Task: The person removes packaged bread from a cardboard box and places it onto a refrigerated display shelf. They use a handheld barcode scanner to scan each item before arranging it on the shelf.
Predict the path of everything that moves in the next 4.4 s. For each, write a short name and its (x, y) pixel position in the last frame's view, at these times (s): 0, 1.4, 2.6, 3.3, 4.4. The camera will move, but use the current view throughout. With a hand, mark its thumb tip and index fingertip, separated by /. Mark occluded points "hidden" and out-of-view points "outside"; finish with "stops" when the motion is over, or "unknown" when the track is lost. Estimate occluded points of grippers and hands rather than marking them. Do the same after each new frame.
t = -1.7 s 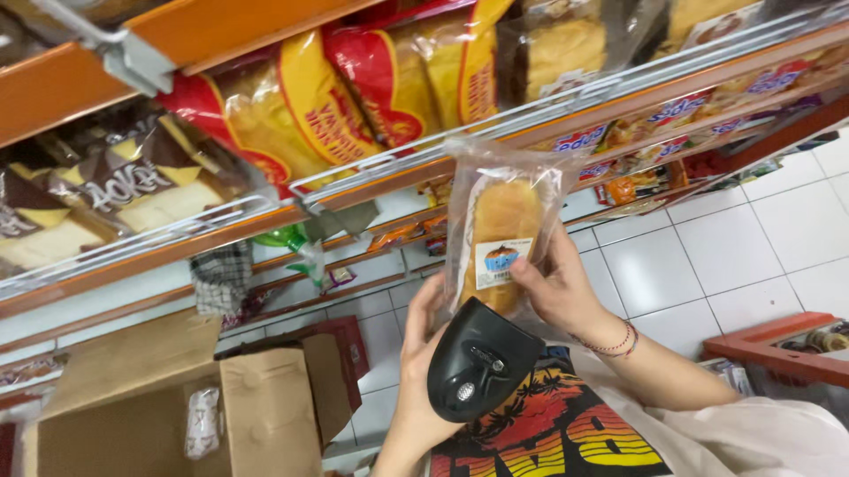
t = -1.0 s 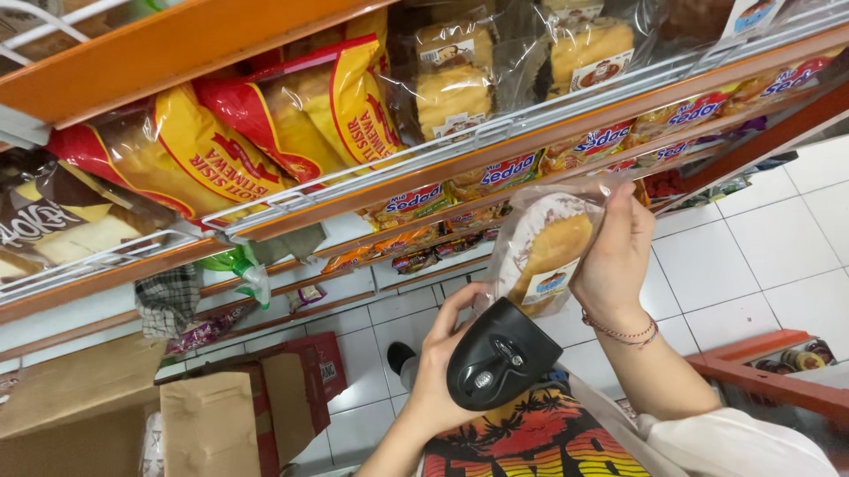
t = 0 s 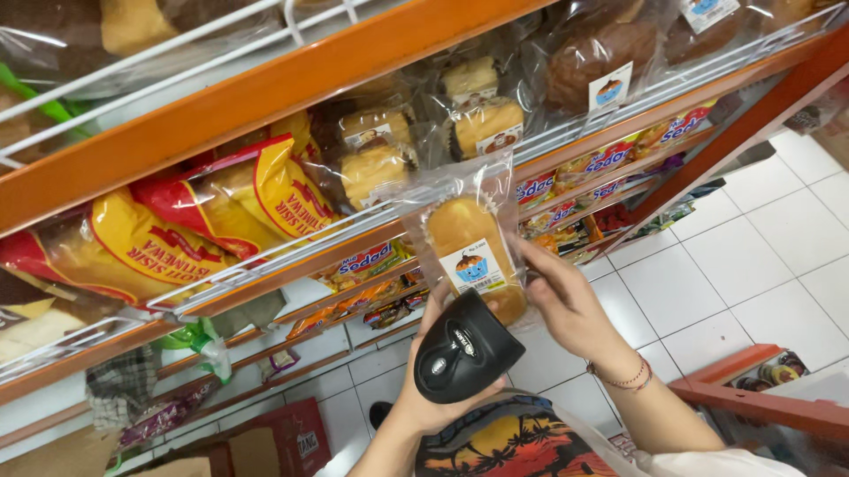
black handheld barcode scanner: (464, 348) (450, 286) (605, 231) (598, 157) (599, 165)
long yellow bun pack with blue cupcake label: (471, 252) (496, 217) (602, 143) (574, 61) (566, 70)
round brown chocolate bun pack: (597, 66) (662, 20) (749, 6) stops
left hand: (508, 385)/(492, 327) (472, 308)/(484, 274) (642, 249)/(620, 198) (610, 182)/(580, 126) (592, 195)/(577, 132)
right hand: (525, 285)/(514, 229) (612, 72)/(732, 2) (659, 106)/(777, 39) (602, 131)/(607, 92) (592, 129)/(585, 84)

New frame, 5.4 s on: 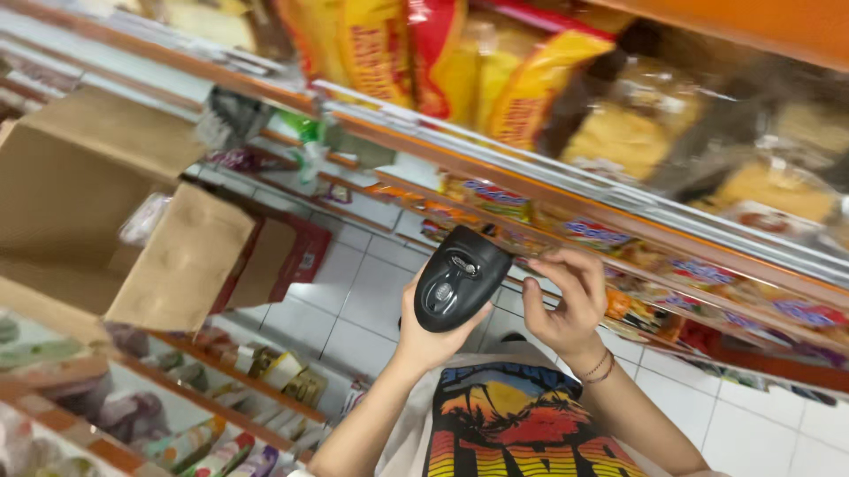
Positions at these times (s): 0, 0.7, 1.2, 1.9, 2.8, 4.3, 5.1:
black handheld barcode scanner: (459, 278) (126, 352) (77, 382) (81, 373) (0, 340) (457, 343) (583, 329)
long yellow bun pack with blue cupcake label: (143, 219) (143, 219) (165, 227) (242, 244) (110, 283) (595, 340) (757, 365)
left hand: (490, 305)/(472, 276) (156, 353)/(147, 345) (101, 374)/(89, 370) (101, 367)/(99, 363) (39, 347)/(24, 306) (471, 387)/(476, 357) (603, 379)/(617, 336)
right hand: (530, 274)/(535, 262) (172, 274)/(143, 268) (171, 246)/(152, 234) (254, 254)/(231, 226) (62, 269)/(62, 261) (663, 377)/(653, 313) (771, 380)/(792, 333)

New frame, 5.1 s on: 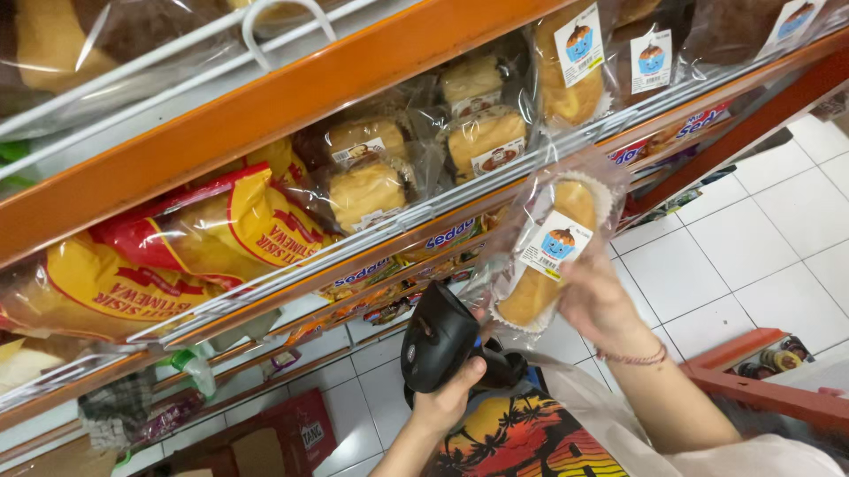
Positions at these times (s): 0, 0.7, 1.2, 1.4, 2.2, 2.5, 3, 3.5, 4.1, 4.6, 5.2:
black handheld barcode scanner: (439, 339) (587, 240) (627, 170) (622, 166) (616, 148) (610, 156) (614, 159) (606, 171) (418, 349) outside outside
long yellow bun pack with blue cupcake label: (553, 252) (603, 62) (599, 17) (598, 26) (595, 27) (603, 18) (616, 17) (617, 26) hidden hidden hidden
left hand: (485, 364)/(470, 315) (579, 260)/(584, 187) (599, 206)/(611, 129) (602, 200)/(604, 123) (595, 189)/(594, 110) (593, 193)/(590, 115) (594, 195)/(593, 110) (583, 204)/(579, 128) (442, 358)/(418, 343) outside outside
right hand: (560, 262)/(550, 207) (607, 114)/(633, 61) (603, 67)/outside (623, 93)/(641, 50) (616, 69)/(637, 73) (628, 74)/(644, 60) (625, 77)/(636, 67) (625, 85)/(640, 76) (463, 300)/(461, 286) outside outside

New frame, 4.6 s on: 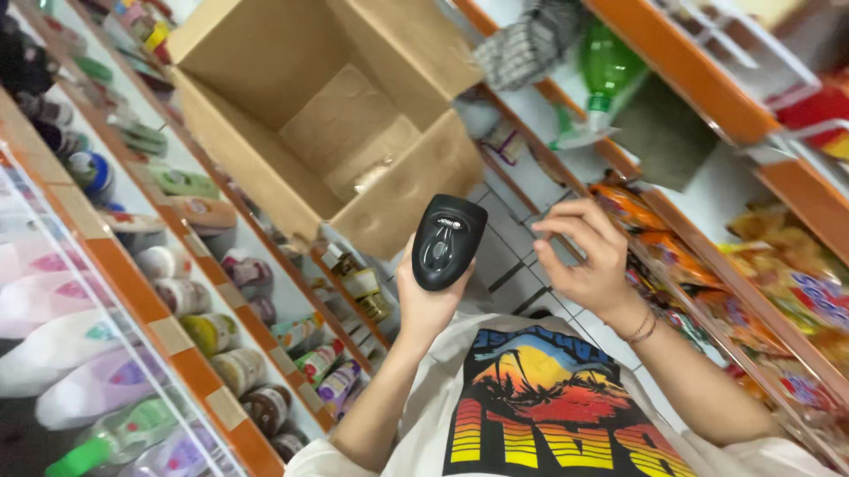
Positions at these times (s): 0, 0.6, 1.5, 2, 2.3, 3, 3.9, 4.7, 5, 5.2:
black handheld barcode scanner: (447, 242) (266, 212) (270, 208) (228, 207) (233, 201) (444, 294) (647, 383) outside outside outside
chocolate-edged square bun pack with brown label: (375, 175) (375, 175) (382, 196) (357, 149) (345, 143) (516, 230) (815, 402) outside outside outside
left hand: (473, 259)/(452, 236) (295, 221)/(284, 213) (291, 215)/(278, 206) (258, 217)/(248, 210) (266, 230)/(262, 210) (433, 320)/(442, 274) (644, 436)/(652, 412) outside outside outside
right hand: (538, 239)/(540, 227) (384, 192)/(368, 173) (409, 213)/(370, 183) (372, 143)/(363, 143) (395, 110)/(338, 139) (570, 242)/(513, 205) (842, 452)/(805, 378) outside outside outside

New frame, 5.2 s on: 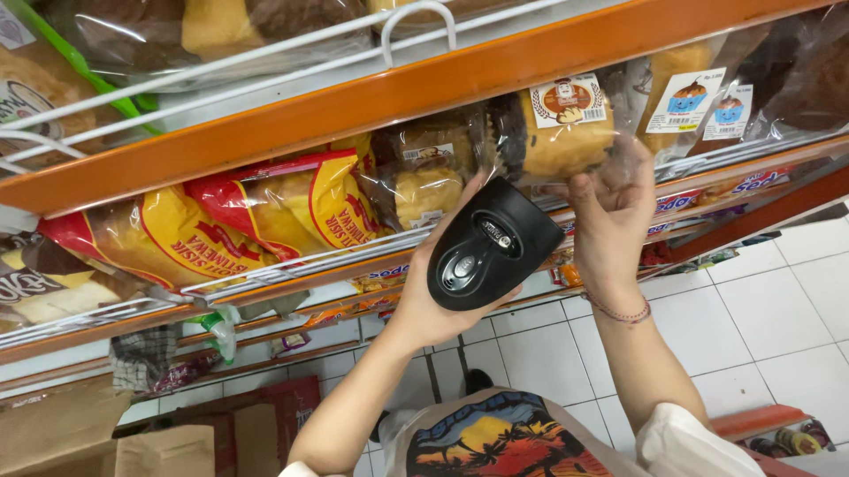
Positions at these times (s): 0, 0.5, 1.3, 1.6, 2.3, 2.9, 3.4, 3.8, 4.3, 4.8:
black handheld barcode scanner: (492, 245) (507, 212) (469, 276) (388, 338) outside outside outside outside outside outside
chocolate-edged square bun pack with brown label: (560, 126) (561, 109) (572, 90) (572, 90) hidden hidden hidden hidden hidden hidden
open brown cardboard box: (93, 437) (93, 437) (93, 437) (93, 437) (93, 437) (93, 437) outside outside outside outside
left hand: (521, 291)/(481, 179) (535, 261)/(487, 154) (504, 316)/(474, 250) (426, 373)/(405, 336) outside outside outside outside outside outside
right hand: (579, 179)/(615, 140) (587, 139)/(639, 131) (561, 193)/(605, 172) (445, 320)/(449, 284) outside outside/(117, 463) (144, 456)/(172, 420) (143, 450)/(180, 432) (58, 457)/(100, 442) (35, 437)/(80, 421)

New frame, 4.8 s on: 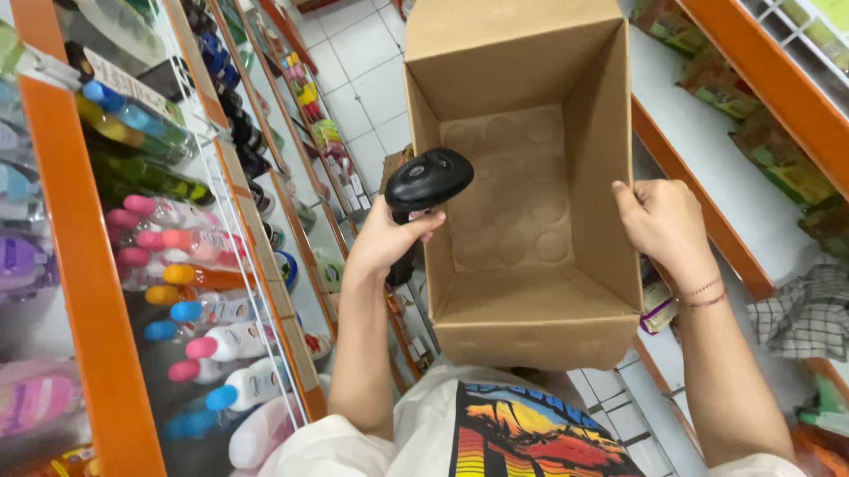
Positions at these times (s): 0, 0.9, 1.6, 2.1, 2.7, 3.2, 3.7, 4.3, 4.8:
black handheld barcode scanner: (427, 184) (440, 156) (425, 161) (424, 172) (430, 169) (420, 169) (418, 165) (426, 204) (440, 192)
open brown cardboard box: (517, 186) (525, 184) (524, 177) (519, 186) (517, 196) (515, 195) (523, 195) (521, 214) (535, 208)
left hand: (444, 217)/(424, 216) (451, 193)/(434, 185) (434, 191)/(423, 175) (433, 201)/(425, 187) (440, 199)/(431, 178) (431, 197)/(422, 182) (430, 195)/(423, 180) (436, 229)/(423, 218) (448, 218)/(437, 205)
right hand: (617, 185)/(636, 218) (617, 204)/(625, 235) (613, 205)/(622, 235) (607, 210)/(615, 237) (603, 216)/(612, 246) (596, 216)/(603, 243) (606, 220)/(612, 248) (603, 232)/(613, 257) (612, 229)/(623, 255)

